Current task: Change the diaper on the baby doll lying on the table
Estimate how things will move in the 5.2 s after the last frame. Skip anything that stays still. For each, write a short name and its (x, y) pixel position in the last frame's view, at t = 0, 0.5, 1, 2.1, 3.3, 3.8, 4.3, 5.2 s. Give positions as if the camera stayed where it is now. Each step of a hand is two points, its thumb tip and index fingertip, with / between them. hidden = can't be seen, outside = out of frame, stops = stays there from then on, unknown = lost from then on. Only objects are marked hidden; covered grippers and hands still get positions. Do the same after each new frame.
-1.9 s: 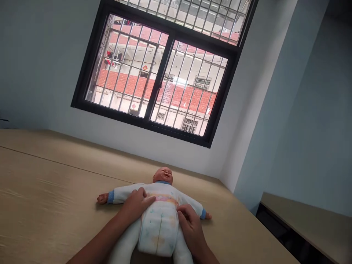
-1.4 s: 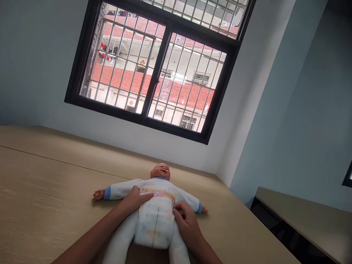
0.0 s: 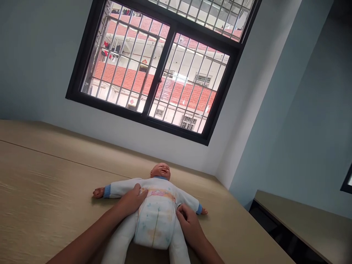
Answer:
left hand: (146, 189)/(141, 194) (146, 189)/(142, 194) (146, 190)/(143, 194) (146, 190)/(142, 195) (146, 188)/(139, 195) (152, 191)/(141, 198) (148, 195)/(138, 201) (152, 189)/(148, 195)
right hand: (177, 211)/(178, 218) (177, 212)/(179, 219) (177, 212)/(179, 218) (177, 213)/(179, 220) (181, 208)/(178, 202) (177, 212)/(173, 207) (180, 206)/(179, 214) (177, 206)/(176, 209)

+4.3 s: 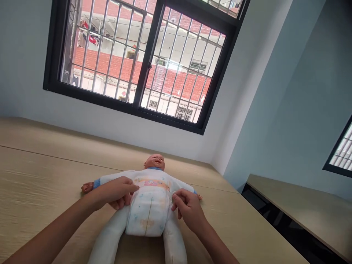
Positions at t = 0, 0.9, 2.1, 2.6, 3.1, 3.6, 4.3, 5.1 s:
left hand: (141, 186)/(131, 192) (144, 179)/(141, 186) (145, 182)/(143, 187) (147, 184)/(145, 188) (141, 183)/(137, 186) (141, 184)/(137, 187) (145, 184)/(137, 188) (146, 183)/(134, 190)
right hand: (173, 194)/(174, 202) (171, 194)/(171, 197) (171, 202)/(167, 197) (169, 203)/(168, 203) (165, 212)/(166, 209) (163, 220)/(165, 217) (165, 217)/(165, 217) (164, 216)/(165, 217)

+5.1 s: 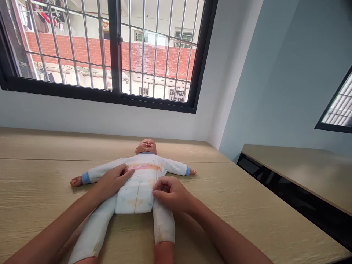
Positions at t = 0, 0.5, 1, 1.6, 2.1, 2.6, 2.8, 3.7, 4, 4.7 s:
left hand: (135, 169)/(125, 177) (135, 169)/(124, 176) (135, 169)/(125, 177) (131, 173)/(122, 179) (131, 171)/(120, 179) (132, 172)/(128, 174) stops
right hand: (154, 195)/(155, 195) (154, 195)/(155, 196) (154, 201)/(155, 199) (152, 209)/(155, 202) (154, 201)/(158, 202) (163, 181)/(161, 178) (166, 182)/(160, 178) (156, 167)/(165, 175) (160, 167)/(166, 175) (170, 176)/(171, 178)

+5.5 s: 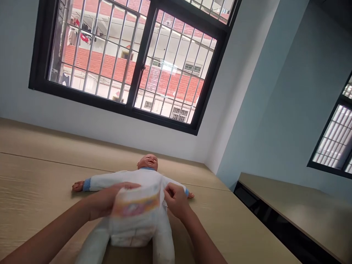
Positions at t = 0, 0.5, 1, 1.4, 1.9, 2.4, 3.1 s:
white patterned diaper: (136, 215) (139, 228) (144, 244) (144, 246) (136, 254) outside outside
right hand: (164, 193)/(168, 198) (154, 206)/(160, 205) (148, 212)/(158, 204) (148, 210)/(158, 204) stops

